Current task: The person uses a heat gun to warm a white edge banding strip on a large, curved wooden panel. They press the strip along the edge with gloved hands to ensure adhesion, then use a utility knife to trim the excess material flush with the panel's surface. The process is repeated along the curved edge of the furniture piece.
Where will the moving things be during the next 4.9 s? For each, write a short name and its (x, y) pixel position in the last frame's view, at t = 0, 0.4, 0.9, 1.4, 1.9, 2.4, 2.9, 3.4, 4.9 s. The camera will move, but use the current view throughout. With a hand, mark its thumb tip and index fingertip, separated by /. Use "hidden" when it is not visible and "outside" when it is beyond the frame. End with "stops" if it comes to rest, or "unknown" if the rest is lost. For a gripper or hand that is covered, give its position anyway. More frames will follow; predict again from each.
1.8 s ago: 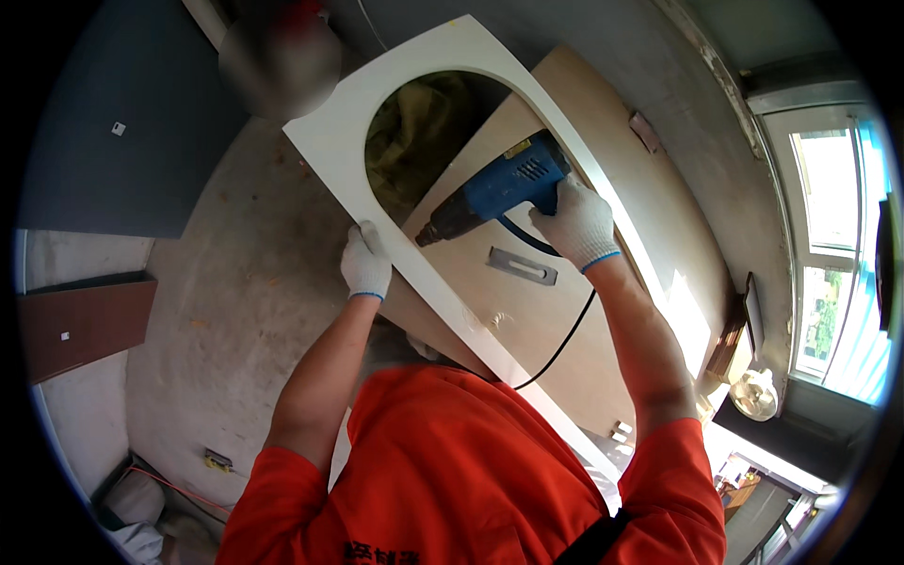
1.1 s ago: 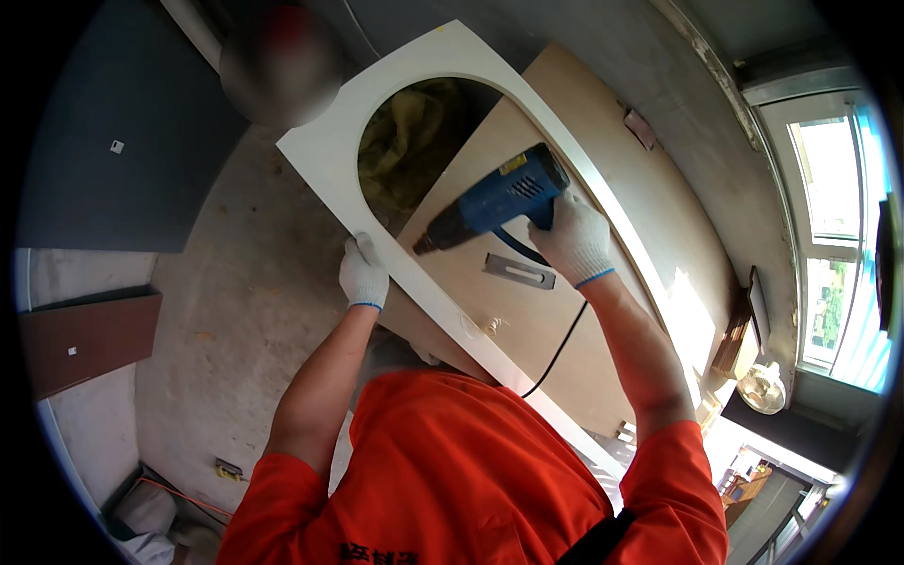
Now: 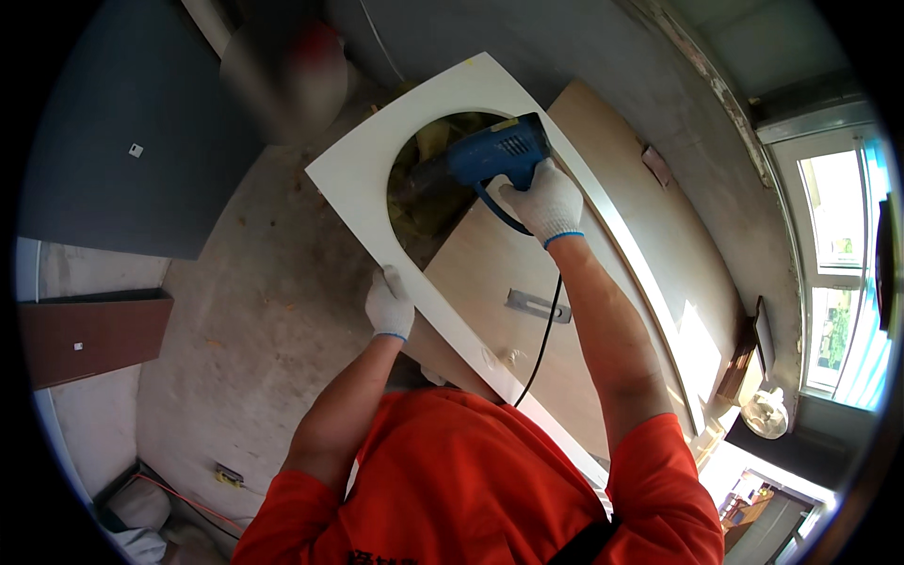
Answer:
blue heat gun: (487, 155) (518, 237) (560, 287) (474, 164) (508, 124) (513, 193) (618, 322) stops
white arched wooden panel: (381, 136) (388, 129) (385, 138) (383, 133) (381, 134) (388, 126) (366, 143) (371, 175) (377, 137)
flat slotted metal blade: (538, 305) (538, 305) (538, 305) (538, 305) (538, 305) (538, 305) (538, 305) (525, 314) (492, 329)
left hand: (392, 267)/(390, 269) (386, 262)/(381, 263) (381, 260)/(377, 261) (391, 267)/(390, 270) (392, 269)/(391, 273) (385, 266)/(382, 266) (373, 259)/(368, 258) (410, 276)/(391, 258) (360, 202)/(360, 208)
right hand: (506, 187)/(535, 176) (558, 261)/(574, 243) (590, 307)/(606, 289) (491, 196)/(523, 185) (508, 156)/(542, 152) (529, 226)/(557, 213) (607, 351)/(612, 355) (525, 322)/(530, 306) (489, 343)/(480, 321)

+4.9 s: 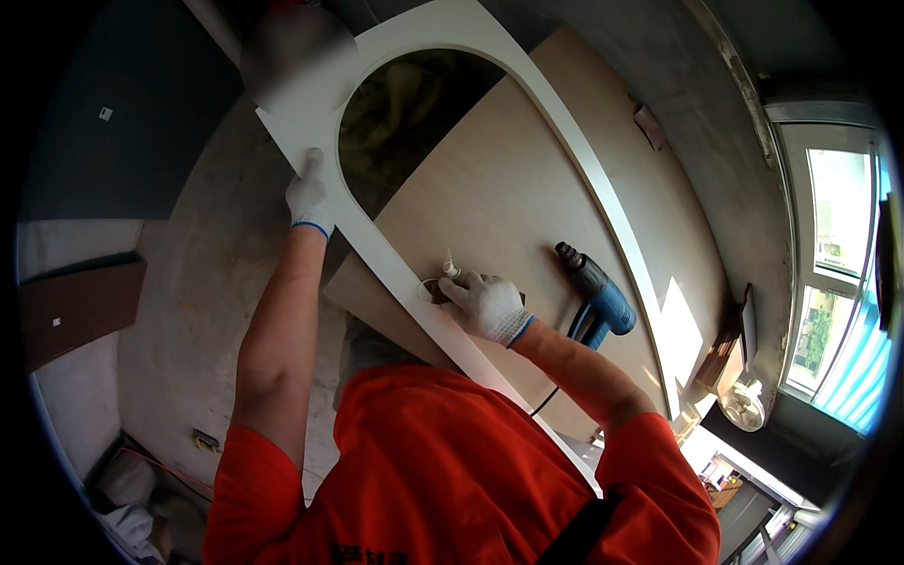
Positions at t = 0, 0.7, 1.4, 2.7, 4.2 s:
white arched wooden panel: (339, 78) (339, 82) (349, 100) (364, 79) (390, 82)
flat slotted metal blade: (449, 290) (442, 304) (408, 265) (359, 198) (432, 178)
left hand: (315, 146)/(318, 154) (320, 159)/(326, 167) (334, 192)/(340, 200) (313, 117)/(296, 110) (356, 101)/(339, 107)
right hand: (449, 305)/(441, 279) (440, 321)/(441, 290) (414, 282)/(406, 252) (360, 213)/(367, 191) (415, 183)/(440, 177)

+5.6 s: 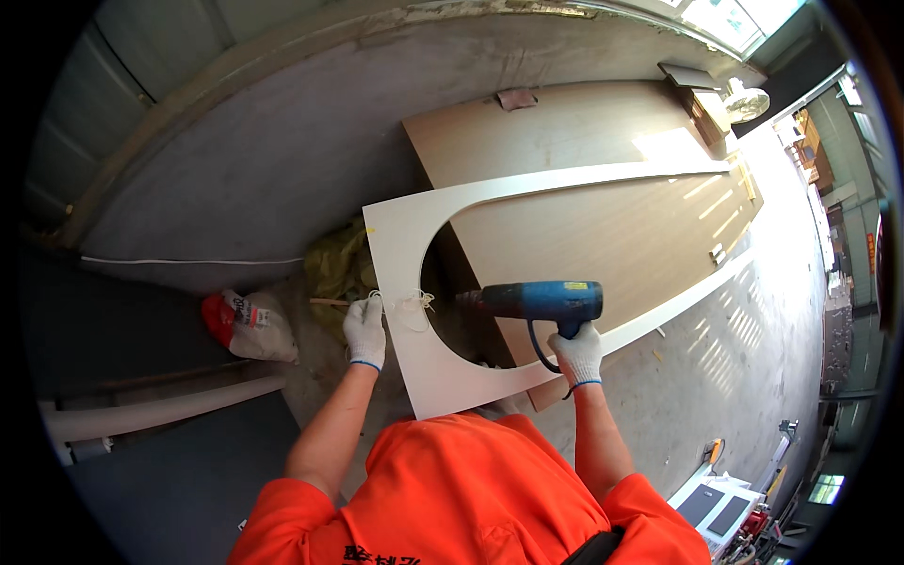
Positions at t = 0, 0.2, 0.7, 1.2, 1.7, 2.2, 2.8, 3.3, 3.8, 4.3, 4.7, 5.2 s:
blue heat gun: (544, 301) (531, 313) (525, 299) (533, 267) (515, 293) (533, 240) (512, 281) (535, 239) (568, 227) (505, 253) (510, 255) (566, 215)
curled white edge banding trimming: (421, 302) (421, 302) (421, 302) (427, 313) (368, 324) hidden hidden hidden hidden hidden hidden hidden
left hand: (374, 296)/(375, 300) (370, 256)/(359, 257) (392, 268)/(378, 252) (405, 314)/(403, 306) (378, 332)/(373, 322) (379, 313)/(387, 310) (377, 303)/(387, 304) stops
right hand: (555, 331)/(569, 322) (550, 347)/(564, 332) (542, 330)/(554, 318) (539, 304)/(552, 297) (538, 325)/(549, 312) (533, 279)/(548, 275) (535, 311)/(542, 295) (535, 274)/(552, 273) (555, 261)/(573, 263) (522, 286)/(535, 274) (525, 284)/(538, 273) (561, 250)/(582, 249)

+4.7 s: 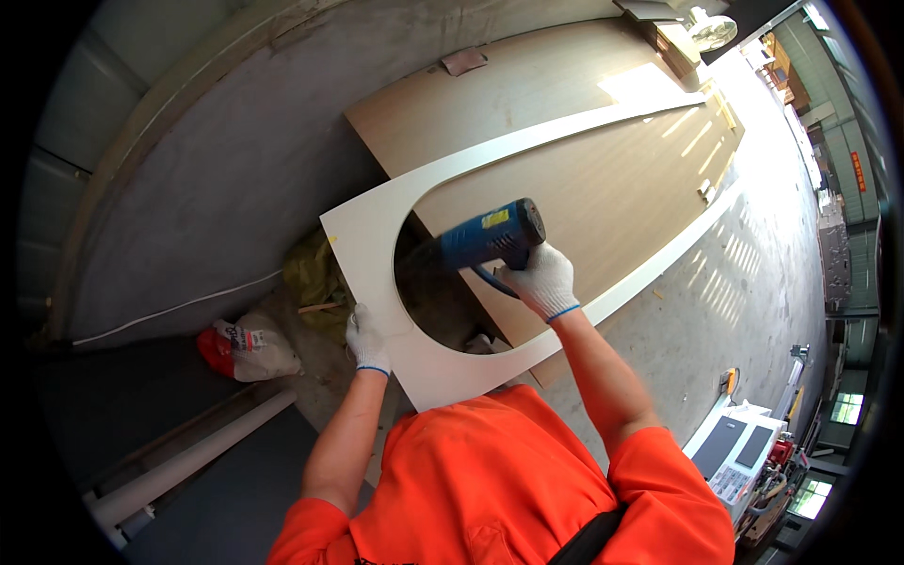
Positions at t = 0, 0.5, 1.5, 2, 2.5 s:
blue heat gun: (483, 239) (537, 183) (484, 257) (538, 181) (478, 245)
right hand: (506, 264)/(518, 249) (539, 219)/(562, 213) (510, 276)/(516, 253) (537, 216)/(561, 209) (497, 276)/(518, 246)

